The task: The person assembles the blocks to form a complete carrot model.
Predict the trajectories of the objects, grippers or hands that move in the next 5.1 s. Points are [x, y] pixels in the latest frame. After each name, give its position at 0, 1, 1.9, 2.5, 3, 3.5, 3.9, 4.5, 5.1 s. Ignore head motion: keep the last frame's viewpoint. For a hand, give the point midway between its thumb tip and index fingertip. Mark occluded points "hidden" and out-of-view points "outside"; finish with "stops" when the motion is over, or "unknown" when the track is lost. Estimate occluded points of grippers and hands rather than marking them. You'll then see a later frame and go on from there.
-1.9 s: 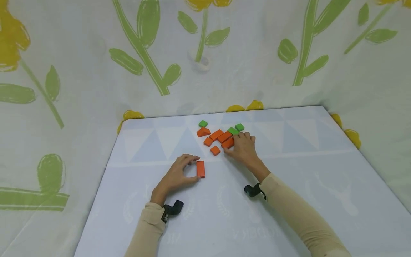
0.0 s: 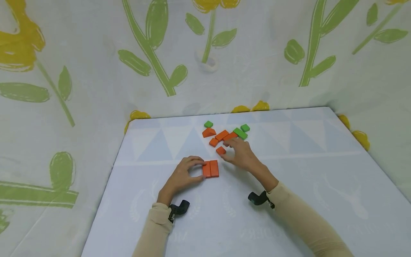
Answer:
orange rectangular block: [230, 136] [231, 138] [227, 153] [223, 167] stops
orange square block: [221, 151] [221, 151] [221, 151] [221, 151] [221, 151] [221, 151] [220, 151] [220, 157] [213, 180]
right hand: [221, 152] [231, 139] [226, 155] [222, 168] [221, 169] [223, 152] [219, 153] [219, 160] [211, 183]

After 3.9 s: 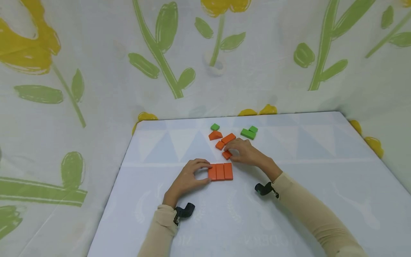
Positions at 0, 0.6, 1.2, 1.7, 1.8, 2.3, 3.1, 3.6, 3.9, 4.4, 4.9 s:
orange square block: [227, 154] [227, 160] [219, 184] stops
orange square block: [220, 145] [220, 145] [220, 145] [220, 145] [220, 145] [220, 145] [219, 146] [222, 149] [225, 156] [229, 182] [226, 185]
right hand: [226, 156] [226, 163] [217, 186] [217, 187] [217, 187] [222, 161] [218, 148] [221, 151] [224, 159] [227, 184] [225, 187]

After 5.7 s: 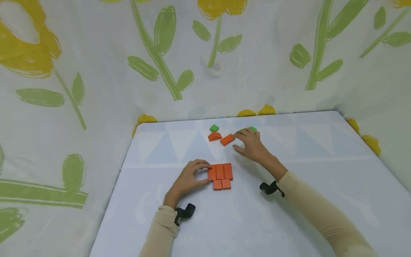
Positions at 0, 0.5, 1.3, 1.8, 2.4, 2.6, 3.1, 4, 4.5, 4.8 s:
orange rectangular block: [227, 139] [227, 139] [232, 143] [228, 165] [223, 192] stops
right hand: [231, 143] [231, 138] [237, 146] [234, 168] [228, 193] [228, 193] [230, 190] [216, 134] [213, 136] [214, 139]

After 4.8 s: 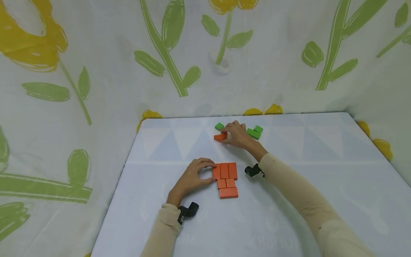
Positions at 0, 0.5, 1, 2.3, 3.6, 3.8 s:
orange triangular block: [220, 136] [225, 139] [233, 161] [230, 200] stops
right hand: [220, 138] [226, 141] [236, 165] [233, 201] [256, 137] [254, 139]

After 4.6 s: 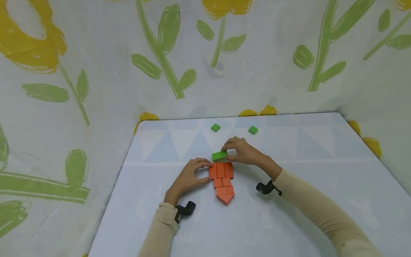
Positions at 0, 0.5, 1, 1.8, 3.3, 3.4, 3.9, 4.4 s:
green square block: [216, 128] [216, 128] [216, 128] [215, 128] [209, 154] stops

